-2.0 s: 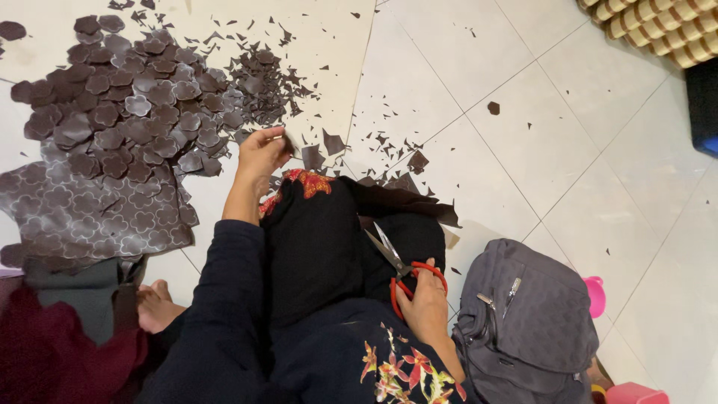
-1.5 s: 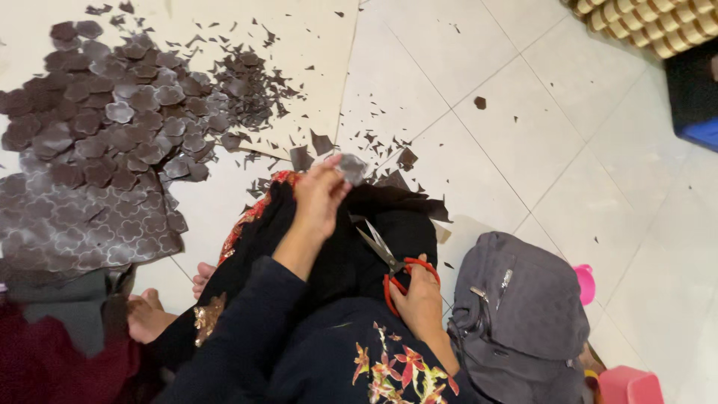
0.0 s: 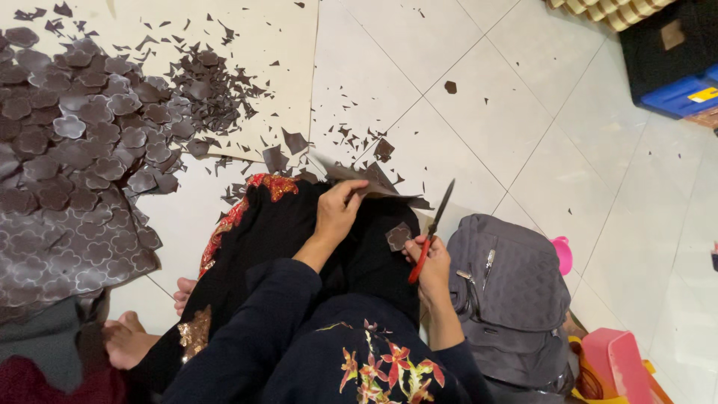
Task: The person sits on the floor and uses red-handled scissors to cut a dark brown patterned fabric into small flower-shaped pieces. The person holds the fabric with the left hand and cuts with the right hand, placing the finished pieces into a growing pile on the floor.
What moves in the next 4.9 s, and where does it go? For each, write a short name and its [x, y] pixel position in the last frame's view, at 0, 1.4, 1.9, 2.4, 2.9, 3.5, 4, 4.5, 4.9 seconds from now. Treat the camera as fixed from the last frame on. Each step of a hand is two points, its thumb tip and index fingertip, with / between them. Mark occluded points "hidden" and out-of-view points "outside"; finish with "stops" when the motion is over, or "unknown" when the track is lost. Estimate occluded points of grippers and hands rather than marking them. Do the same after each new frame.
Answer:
red-handled scissors: [430, 236] [394, 238] [392, 222] [346, 181] stops
small brown fabric piece: [398, 237] [361, 182] [363, 172] [330, 139] [332, 144] stops
brown flower-patterned fabric sheet: [357, 180] [335, 155] stops
left hand: [358, 195]/[361, 183] [364, 186]/[363, 180] [363, 178]/[358, 168] [338, 136]/[329, 125] [342, 142]/[332, 130] [342, 143]/[333, 133] [334, 139]/[332, 133] [337, 144]/[334, 134] [337, 145]/[335, 134]
right hand: [409, 242]/[417, 240] [384, 250]/[399, 259] [385, 230]/[381, 238] [333, 168]/[321, 173] [337, 169]/[320, 174] [344, 166]/[331, 186] [340, 169]/[325, 183] [340, 172]/[322, 181] [344, 171]/[328, 186]

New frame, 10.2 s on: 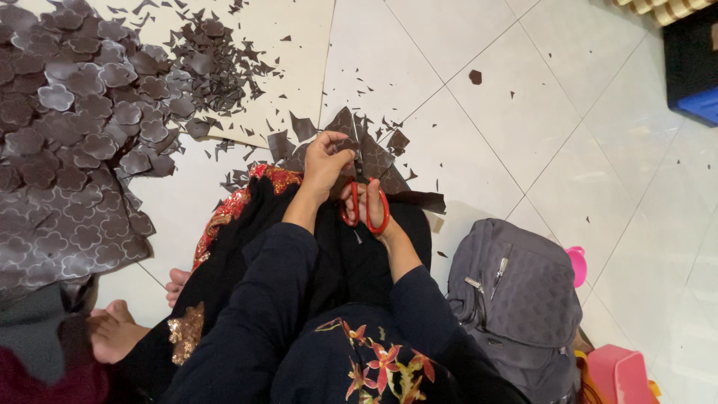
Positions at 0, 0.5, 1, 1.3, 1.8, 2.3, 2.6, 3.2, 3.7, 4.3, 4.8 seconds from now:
red-handled scissors: [362, 180] [364, 182] [364, 183] [363, 184] [375, 184] [391, 196] [410, 205] [376, 251] [372, 244] [374, 239] [375, 237]
small brown fabric piece: [347, 147] [348, 149] [349, 151] [349, 152] [345, 152] [367, 195] [368, 196] [353, 190] stops
left hand: [355, 148]/[350, 134] [355, 152]/[351, 137] [356, 151]/[352, 138] [357, 151]/[353, 137] [356, 151]/[347, 134] [372, 189]/[370, 183] [373, 182]/[368, 179] [362, 168]/[364, 172] [364, 171]/[366, 170] [363, 172]/[367, 167] [361, 176]/[367, 165]
right hand: [377, 167]/[335, 190] [384, 171]/[325, 181] [381, 171]/[337, 196] [381, 171]/[327, 189] [381, 171]/[341, 178] [355, 196]/[354, 190] [385, 205]/[381, 207] [378, 258]/[363, 273] [376, 249]/[357, 266] [377, 244]/[358, 262] [374, 245]/[364, 263]

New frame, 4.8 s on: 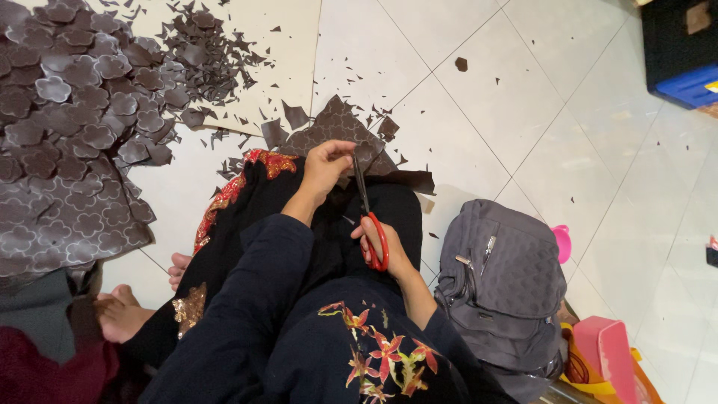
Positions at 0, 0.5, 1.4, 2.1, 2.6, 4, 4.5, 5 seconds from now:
small brown fabric piece: [346, 165] [344, 169] [344, 169] [346, 166] [345, 168] [339, 149] stops
left hand: [352, 155]/[357, 145] [347, 165]/[360, 149] [347, 167]/[363, 149] [348, 166]/[364, 146] [349, 167]/[363, 148] [342, 150]/[347, 124] [344, 142]/[341, 127] [342, 149]/[343, 124]

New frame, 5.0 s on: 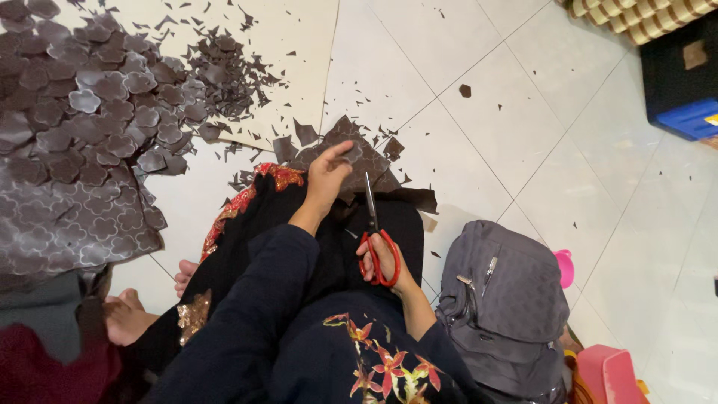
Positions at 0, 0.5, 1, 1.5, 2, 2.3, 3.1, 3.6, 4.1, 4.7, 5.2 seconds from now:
red-handled scissors: [375, 230] [377, 228] [374, 232] [371, 232] [373, 233] [375, 233] [381, 231] [375, 232] [377, 235] [379, 233] [395, 232]
small brown fabric piece: [347, 164] [352, 173] [359, 193] [358, 193] [360, 197] [361, 196] [357, 188] [361, 192] [362, 194] [360, 191] [357, 188]
left hand: [350, 164]/[353, 141] [359, 174]/[350, 156] [361, 196]/[356, 178] [364, 199]/[359, 173] [367, 202]/[362, 174] [367, 203]/[363, 174] [360, 192]/[361, 179] [364, 197]/[363, 177] [366, 198]/[366, 181] [364, 196]/[356, 178] [359, 190]/[364, 178]
right hand: [376, 232]/[360, 252] [380, 231]/[359, 248] [384, 241]/[353, 243] [380, 242]/[351, 246] [389, 242]/[357, 253] [392, 244]/[360, 255] [393, 238]/[358, 243] [386, 242]/[354, 249] [391, 244]/[360, 254] [393, 245]/[367, 258] [399, 244]/[374, 240]

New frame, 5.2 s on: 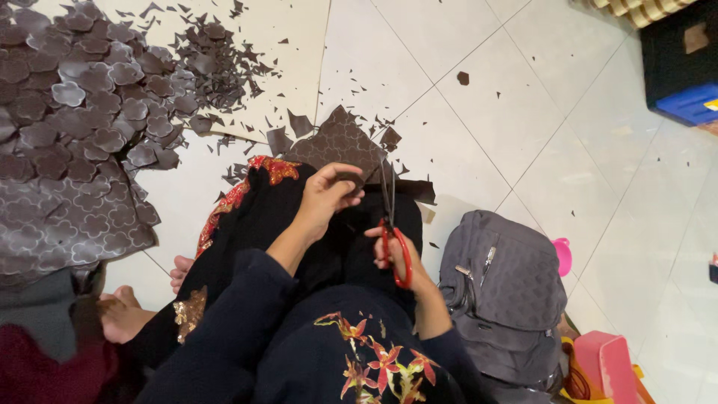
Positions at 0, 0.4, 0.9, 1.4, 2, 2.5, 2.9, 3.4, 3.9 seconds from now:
red-handled scissors: [389, 226] [402, 249] [396, 248] [393, 253] [389, 252] [389, 253] [388, 252] [405, 249] [398, 255]
small brown fabric piece: [350, 182] [364, 208] [368, 214] [362, 215] [364, 218] [364, 222] [362, 220] [362, 221] [358, 228]
left hand: [353, 184]/[358, 172] [368, 216]/[366, 194] [370, 221]/[367, 204] [357, 212]/[364, 203] [363, 221]/[362, 210] [365, 221]/[362, 212] [362, 220]/[360, 213] [361, 222]/[365, 212] [357, 228]/[359, 223]
right hand: [393, 238]/[368, 234] [422, 281]/[381, 257] [428, 286]/[385, 276] [428, 293]/[369, 266] [418, 291]/[366, 267] [426, 293]/[369, 275] [432, 291]/[383, 284] [429, 287]/[383, 261] [422, 297]/[392, 276]

